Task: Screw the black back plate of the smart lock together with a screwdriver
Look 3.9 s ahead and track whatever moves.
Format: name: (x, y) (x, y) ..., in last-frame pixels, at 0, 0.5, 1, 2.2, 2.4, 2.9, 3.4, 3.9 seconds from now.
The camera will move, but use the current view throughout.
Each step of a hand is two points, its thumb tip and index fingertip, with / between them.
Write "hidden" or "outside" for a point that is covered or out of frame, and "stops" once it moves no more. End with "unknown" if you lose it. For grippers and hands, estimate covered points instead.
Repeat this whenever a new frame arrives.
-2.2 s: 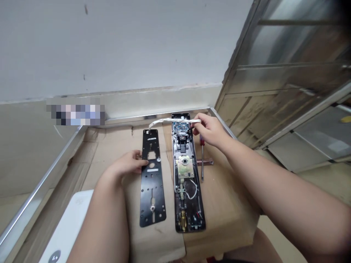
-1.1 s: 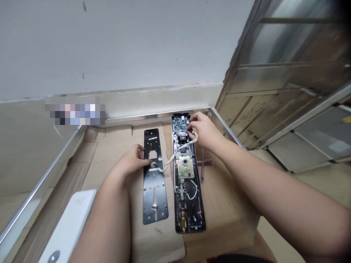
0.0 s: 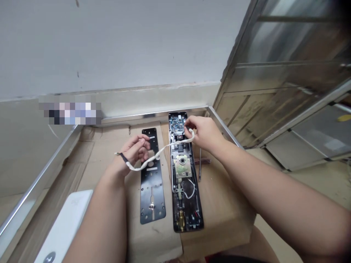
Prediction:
white wrapped cable: (157, 154) (155, 183) (155, 171) (157, 175) stops
square brass plate: (183, 167) (183, 167) (184, 167) (145, 167) (148, 167) stops
small metal ring: (182, 160) (182, 160) (182, 160) (182, 160) (183, 160) (170, 154) (159, 154) (141, 158)
left hand: (148, 141)/(150, 142) (164, 171)/(171, 158) (161, 161)/(156, 153) (147, 163)/(145, 159) (145, 166)/(143, 160) (168, 167)/(167, 154) (161, 159)/(160, 152) (143, 161)/(143, 158)
right hand: (186, 130)/(186, 129) (183, 135)/(181, 132) (180, 152)/(182, 148) (185, 162)/(180, 159) (186, 163)/(182, 161) (174, 156)/(174, 153) (175, 155)/(170, 151) (179, 150)/(177, 151)

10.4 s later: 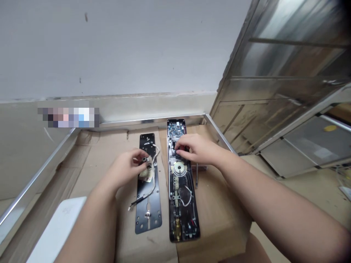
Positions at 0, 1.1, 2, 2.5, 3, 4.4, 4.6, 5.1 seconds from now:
square brass plate: (146, 175) (148, 175) (145, 170) (144, 164) (155, 161) (181, 176) stops
small metal ring: (145, 159) (149, 167) (143, 163) (141, 159) (153, 155) hidden hidden hidden
left hand: (148, 164)/(149, 159) (149, 170)/(150, 166) (145, 166)/(144, 163) (144, 162)/(141, 159) (156, 160)/(152, 152) (158, 165)/(158, 162) stops
right hand: (179, 152)/(178, 153) (187, 168)/(182, 167) (186, 168)/(183, 169) (186, 169)/(183, 168) (183, 168)/(176, 164) (183, 171)/(180, 169) stops

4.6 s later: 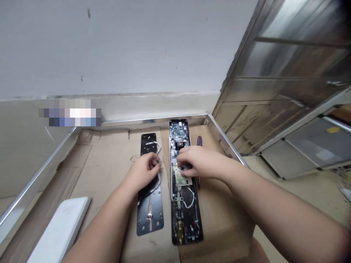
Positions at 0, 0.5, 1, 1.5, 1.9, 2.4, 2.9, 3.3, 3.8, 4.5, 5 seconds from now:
white wrapped cable: (160, 178) (160, 178) (160, 178) (158, 177) (148, 167) (154, 165) (165, 169) (168, 167) (163, 166) (159, 162) (157, 155)
left hand: (160, 166)/(159, 163) (160, 167)/(159, 163) (160, 167)/(159, 164) (160, 168)/(159, 164) (153, 163)/(153, 161) (160, 172)/(158, 165) (170, 183)/(169, 167) (172, 178)/(173, 168) (169, 172)/(170, 166) (164, 166)/(165, 163) (161, 161)/(164, 157)
right hand: (185, 172)/(184, 169) (184, 173)/(184, 169) (185, 174)/(184, 169) (184, 174)/(183, 168) (181, 169)/(180, 160) (186, 142)/(178, 129) (190, 135)/(185, 133) (187, 138)/(181, 136) (187, 138)/(183, 132) (189, 136)/(184, 135) (187, 143)/(182, 142)

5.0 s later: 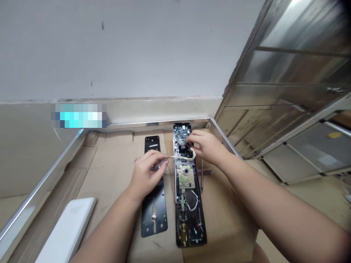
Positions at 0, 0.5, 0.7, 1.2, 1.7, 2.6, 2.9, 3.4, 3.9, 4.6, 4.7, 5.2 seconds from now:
white wrapped cable: (169, 157) (177, 172) (179, 170) (173, 177) (175, 178) (181, 181) (180, 181) (177, 180) (177, 181) (177, 178) (177, 178) (175, 172)
left hand: (166, 163)/(169, 160) (173, 167)/(174, 164) (172, 172)/(174, 165) (158, 178)/(162, 177) (175, 167)/(171, 161) (179, 163)/(180, 156) (182, 165)/(181, 155) (183, 166)/(182, 154) (183, 166)/(182, 154) (183, 165)/(182, 156) (183, 165)/(183, 156) (190, 178)/(182, 155)
right hand: (191, 145)/(186, 145) (192, 144)/(192, 143) (193, 138)/(194, 138) (193, 143)/(192, 143) (192, 143)/(193, 143) (191, 142)/(190, 142) (190, 143)/(190, 141) (190, 144)/(190, 142) (191, 145)/(190, 142) (191, 144)/(189, 143) (191, 144)/(190, 142) (189, 140)/(192, 141)

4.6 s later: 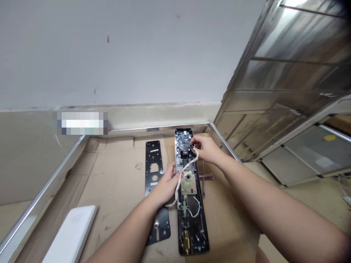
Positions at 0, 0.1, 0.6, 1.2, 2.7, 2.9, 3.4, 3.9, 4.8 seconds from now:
white wrapped cable: (178, 184) (178, 184) (177, 178) (176, 177) (179, 180) (179, 180) (179, 181) (180, 183) (181, 123)
left hand: (184, 171)/(183, 161) (184, 171)/(184, 162) (192, 184)/(183, 161) (190, 183)/(183, 162) (189, 183)/(183, 163) (189, 183)/(184, 162) (190, 182)/(184, 162) (190, 183)/(184, 163) (192, 187)/(174, 155)
right hand: (192, 150)/(190, 148) (192, 149)/(190, 147) (189, 145)/(192, 147) (188, 144)/(193, 146) (190, 149)/(189, 146) (190, 149)/(189, 146) (190, 149)/(190, 147) (192, 150)/(190, 147) (191, 152)/(193, 155)

